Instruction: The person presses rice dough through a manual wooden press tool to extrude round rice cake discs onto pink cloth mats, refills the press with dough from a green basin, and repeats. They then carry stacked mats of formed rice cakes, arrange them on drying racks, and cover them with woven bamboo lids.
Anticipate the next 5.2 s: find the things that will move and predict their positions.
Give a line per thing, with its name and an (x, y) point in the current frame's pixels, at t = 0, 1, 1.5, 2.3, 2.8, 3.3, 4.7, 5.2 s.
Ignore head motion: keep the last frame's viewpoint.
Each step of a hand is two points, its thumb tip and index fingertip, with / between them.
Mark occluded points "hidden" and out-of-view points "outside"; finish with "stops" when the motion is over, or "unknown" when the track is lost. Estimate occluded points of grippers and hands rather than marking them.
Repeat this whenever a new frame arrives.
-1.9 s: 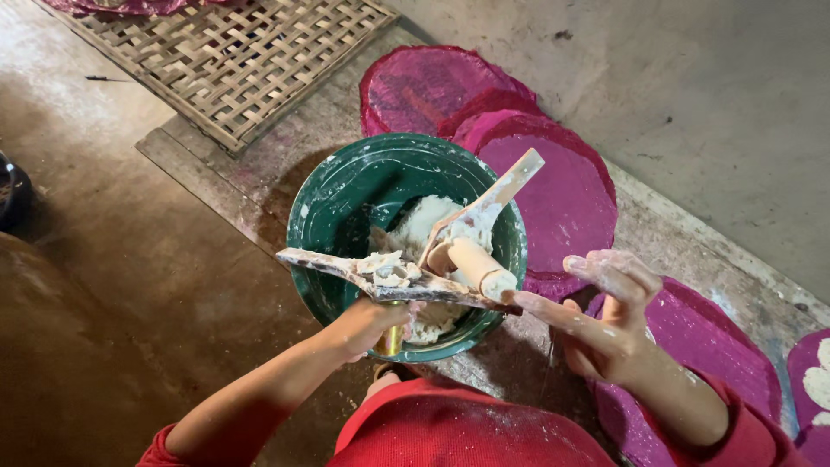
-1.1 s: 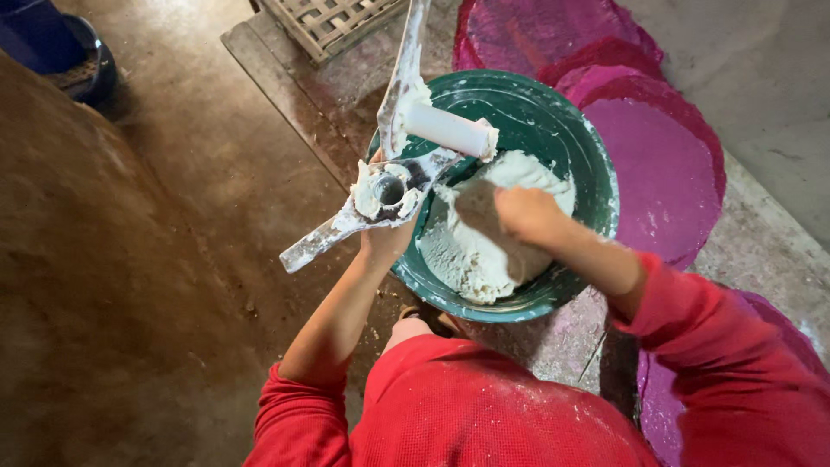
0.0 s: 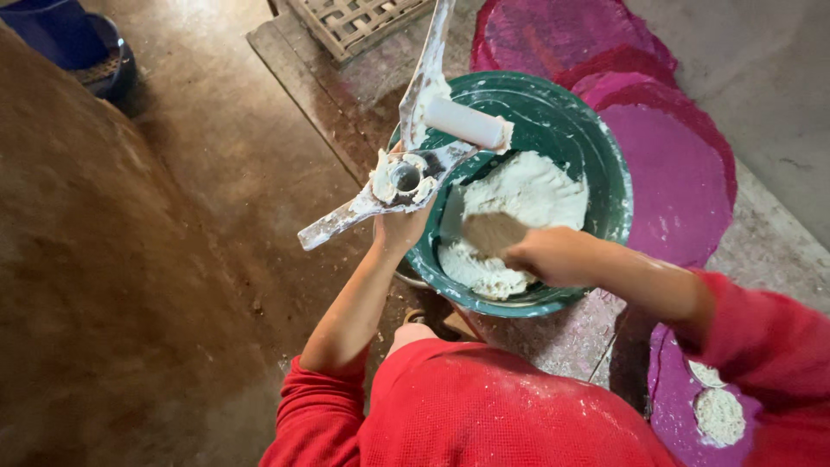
wooden dough press with brass barrel: (409, 166) (440, 172) (460, 156) (468, 208) (467, 199) (457, 191) (444, 169) (455, 132)
dough-covered spatula knife: hidden (545, 205) (527, 177) (495, 234) (492, 224) (487, 222) (572, 149) (511, 165)
left hand: (437, 186)/(413, 144) (457, 194)/(457, 155) (464, 171)/(462, 110) (480, 235)/(488, 196) (483, 218)/(492, 192) (460, 210)/(471, 161) (441, 225)/(450, 178) (473, 185)/(468, 160)
right hand: (524, 270)/(500, 264) (591, 234)/(561, 207) (545, 218)/(539, 191) (523, 252)/(514, 241) (524, 239)/(524, 232) (530, 244)/(531, 234) (585, 167)/(577, 131) (515, 184)/(517, 154)

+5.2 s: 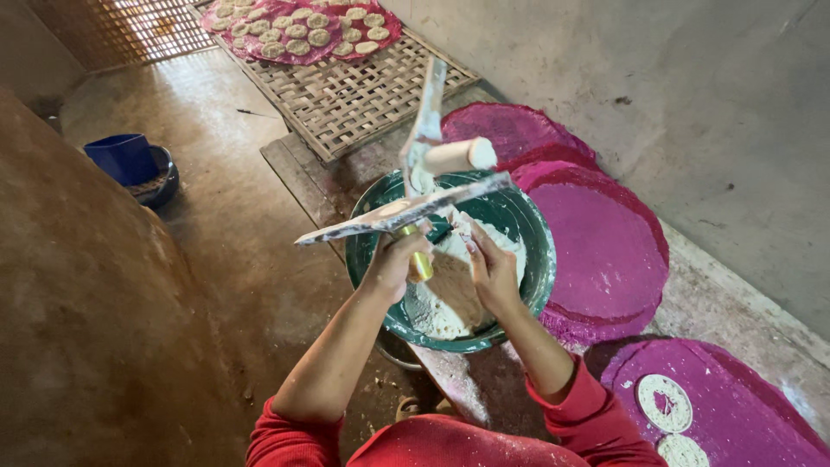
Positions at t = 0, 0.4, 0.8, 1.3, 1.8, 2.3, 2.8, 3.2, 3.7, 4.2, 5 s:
wooden dough press with brass barrel: (412, 201) (387, 194) (553, 323) outside outside (729, 428) (742, 409) (735, 416) outside outside outside
dough-covered spatula knife: (459, 226) (444, 228) (440, 262) (434, 308) stops
white plastic ring mold: (664, 402) (664, 402) (664, 402) (664, 402) (664, 402) (664, 402) (664, 402) (664, 402) (668, 404) (693, 375) (659, 416)
left hand: (429, 242)/(426, 223) (402, 240)/(399, 215) (502, 381)/(532, 354) outside outside (676, 309)/(695, 313) (686, 293)/(710, 303) (654, 346)/(660, 351) (632, 414)/(672, 354) (668, 396)/(666, 333) (629, 434)/(639, 432)
right hand: (469, 245)/(468, 220) (463, 250)/(456, 232) (664, 325)/(622, 241) outside outside outside outside outside outside outside outside

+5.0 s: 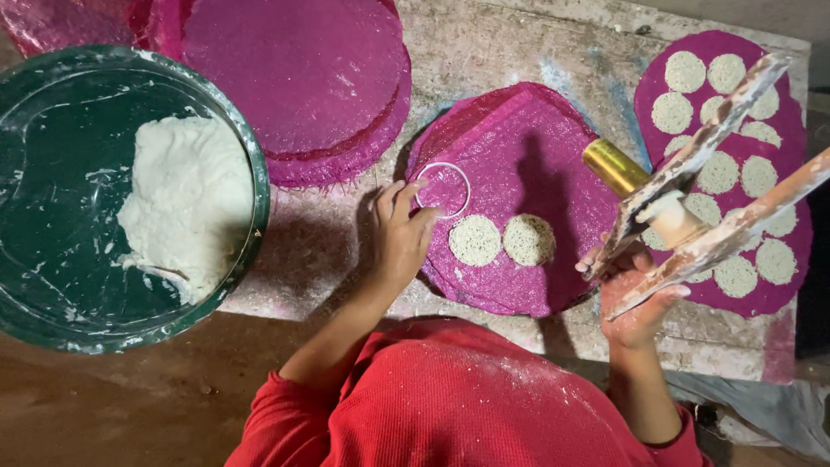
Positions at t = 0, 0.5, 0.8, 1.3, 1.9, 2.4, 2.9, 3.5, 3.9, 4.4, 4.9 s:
wooden dough press with brass barrel: (674, 221) (545, 213) (507, 201) (473, 186) (461, 176) (478, 169) (507, 175) (672, 220) (642, 210) (521, 141) (513, 143)
white plastic ring mold: (442, 191) (444, 201) (444, 201) (444, 201) (444, 201) (444, 201) (444, 201) (480, 169) (485, 167) (483, 160) (483, 160)
left hand: (434, 221)/(439, 214) (437, 161)/(448, 126) (383, 100)/(429, 94) (356, 109)/(381, 122) (346, 88)/(376, 104) (367, 76)/(397, 90) (420, 158)/(435, 121) (473, 207)/(489, 124) (476, 166)/(493, 121) (427, 48)/(447, 66) (414, 79)/(440, 98)
right hand: (688, 297)/(620, 242) (599, 262)/(551, 253) (580, 215)/(559, 251) (525, 192)/(545, 244) (508, 193)/(516, 231) (530, 180)/(535, 217) (561, 235)/(545, 225) (697, 289)/(641, 245) (676, 276)/(612, 258) (573, 149)/(575, 195) (560, 148)/(574, 185)

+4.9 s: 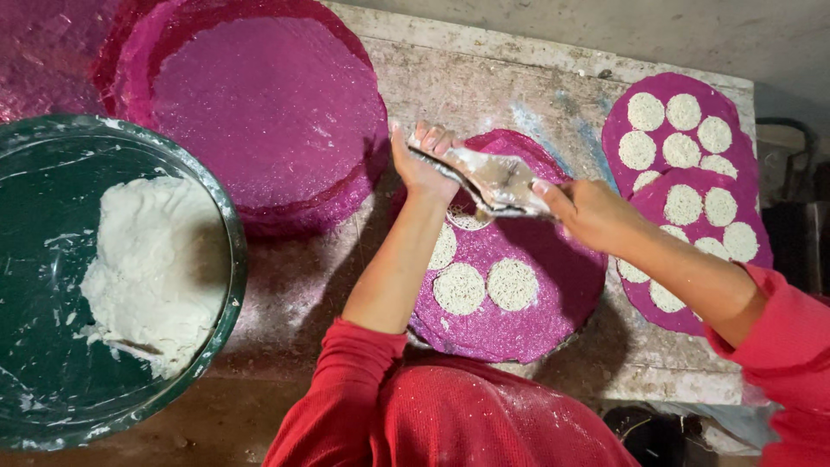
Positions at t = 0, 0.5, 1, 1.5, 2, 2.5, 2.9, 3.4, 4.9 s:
wooden dough press with brass barrel: (493, 182) (476, 184) (495, 166) (348, 454) (125, 364) outside outside outside outside
dough-covered spatula knife: (135, 348) (135, 348) (135, 348) hidden hidden hidden (90, 315) (76, 277) (169, 344)
left hand: (392, 122)/(418, 140) (370, 114)/(402, 130) (493, 221)/(501, 168) (337, 408)/(355, 380) (114, 407)/(151, 366) (12, 323)/(38, 298) outside outside outside
right hand: (539, 187)/(555, 220) (518, 191)/(537, 229) (570, 225)/(575, 184) outside/(412, 413) (237, 193)/(177, 214) (149, 325)/(166, 296) (198, 254)/(211, 252) (188, 237)/(194, 235) (261, 288)/(234, 284)

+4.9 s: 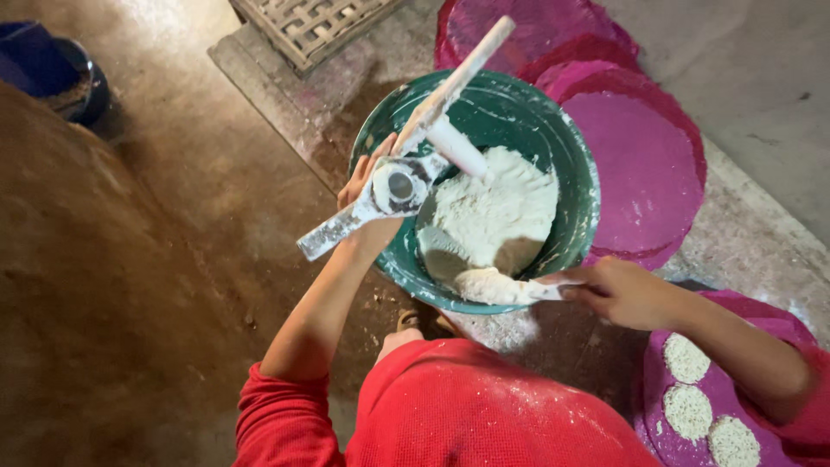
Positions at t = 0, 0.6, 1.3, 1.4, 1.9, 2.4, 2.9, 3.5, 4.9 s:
wooden dough press with brass barrel: (405, 179) (469, 214) (416, 177) (432, 190) (434, 202) (436, 193) (394, 166) (417, 143) outside
dough-covered spatula knife: (525, 289) (482, 235) (520, 195) (521, 204) (506, 214) (495, 169) (490, 186) (486, 156) (454, 272)
left hand: (411, 181)/(401, 145) (487, 239)/(493, 211) (445, 200)/(451, 189) (452, 207)/(455, 194) (447, 216)/(454, 168) (435, 194)/(435, 137) (423, 181)/(404, 139) (436, 158)/(420, 106) outside/(703, 460)
right hand: (567, 295)/(538, 275) (512, 247)/(511, 240) (613, 237)/(587, 217) (607, 228)/(576, 210) (584, 245)/(571, 229) (601, 206)/(604, 191) (563, 212)/(536, 192) (508, 200)/(495, 171) outside

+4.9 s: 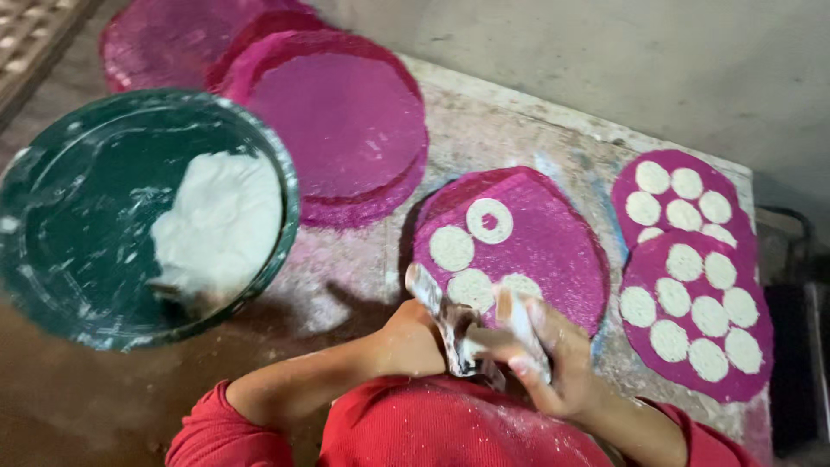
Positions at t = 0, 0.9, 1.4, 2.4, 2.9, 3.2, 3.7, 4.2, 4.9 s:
wooden dough press with brass barrel: (480, 337) (563, 224) (540, 220) (658, 274) (719, 352) (720, 363) (580, 303) (557, 241) (557, 230)
white plastic ring mold: (489, 221) (489, 221) (489, 221) (491, 223) (527, 239) (536, 251) (526, 258) stops
left hand: (482, 346)/(476, 325) (509, 129)/(539, 119) (480, 123)/(503, 115) (491, 247)/(500, 177) (517, 272)/(532, 199) (520, 265)/(514, 257) (535, 205)/(582, 183) (490, 152)/(506, 152) (504, 143)/(519, 148)
right hand: (509, 353)/(523, 287) (655, 262)/(602, 281) (607, 244)/(580, 279) (687, 348)/(595, 300) (719, 449)/(647, 355) (715, 454)/(647, 366) (628, 348)/(589, 362) (610, 272)/(601, 316) (599, 258)/(588, 293)

